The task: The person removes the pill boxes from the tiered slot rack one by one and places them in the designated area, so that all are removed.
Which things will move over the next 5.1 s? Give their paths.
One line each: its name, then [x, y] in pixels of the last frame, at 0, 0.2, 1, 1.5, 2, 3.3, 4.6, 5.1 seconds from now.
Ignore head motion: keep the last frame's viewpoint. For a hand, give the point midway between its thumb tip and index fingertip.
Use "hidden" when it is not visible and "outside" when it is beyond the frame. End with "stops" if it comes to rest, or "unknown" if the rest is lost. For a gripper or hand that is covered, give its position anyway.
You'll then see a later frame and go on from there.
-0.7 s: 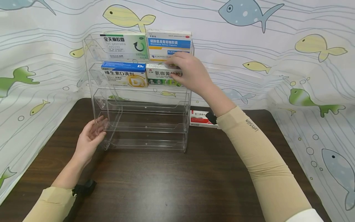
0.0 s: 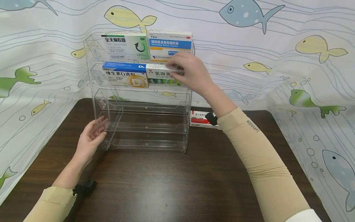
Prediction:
white and green pill box: [165, 75] [164, 72] [169, 59] [186, 72] [202, 89] [213, 128] [206, 137] [205, 139]
right hand: [165, 68] [165, 64] [172, 51] [190, 65] [207, 84] [214, 122] [205, 130] [204, 134]

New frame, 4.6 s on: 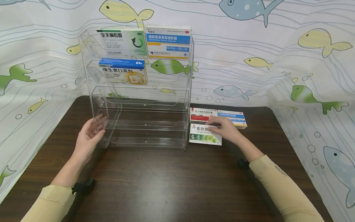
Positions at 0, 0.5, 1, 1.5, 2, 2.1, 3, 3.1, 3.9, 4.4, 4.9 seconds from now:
right hand: [205, 128] [204, 131] [204, 133] [205, 140] [205, 146] [205, 146] [204, 140] [204, 139] [203, 137] stops

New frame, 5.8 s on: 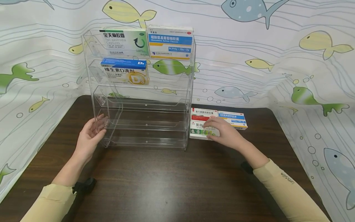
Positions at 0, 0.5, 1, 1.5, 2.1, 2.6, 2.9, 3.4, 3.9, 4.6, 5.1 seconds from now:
right hand: [203, 133] [202, 122] [198, 106] [181, 94] [159, 80] [149, 73] [145, 68] [144, 64] [141, 64] stops

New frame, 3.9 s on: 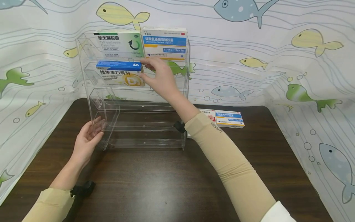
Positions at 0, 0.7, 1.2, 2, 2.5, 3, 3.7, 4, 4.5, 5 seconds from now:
blue, white and yellow vitamin D box: [120, 73] [120, 73] [120, 73] [126, 70] [134, 70] [149, 82] [169, 103] [182, 111] [201, 118] [214, 126]
right hand: [136, 66] [133, 67] [134, 67] [139, 63] [151, 65] [167, 77] [190, 97] [202, 104] [218, 110] [230, 118]

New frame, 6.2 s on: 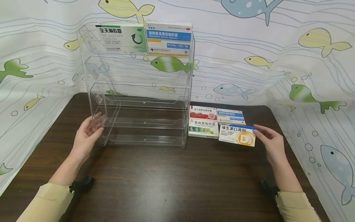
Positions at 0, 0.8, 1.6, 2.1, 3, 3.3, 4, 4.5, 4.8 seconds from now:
right hand: [252, 127] [253, 129] [251, 129] [252, 128] [241, 135] [240, 137] [237, 135] stops

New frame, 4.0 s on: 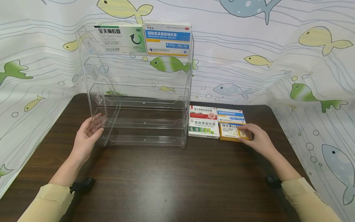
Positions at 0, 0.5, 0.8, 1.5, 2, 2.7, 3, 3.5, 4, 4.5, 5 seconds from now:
right hand: [237, 135] [236, 134] [236, 134] [233, 127] [224, 116] [214, 92] [211, 81] [205, 61] [198, 45] [192, 31] [190, 26]

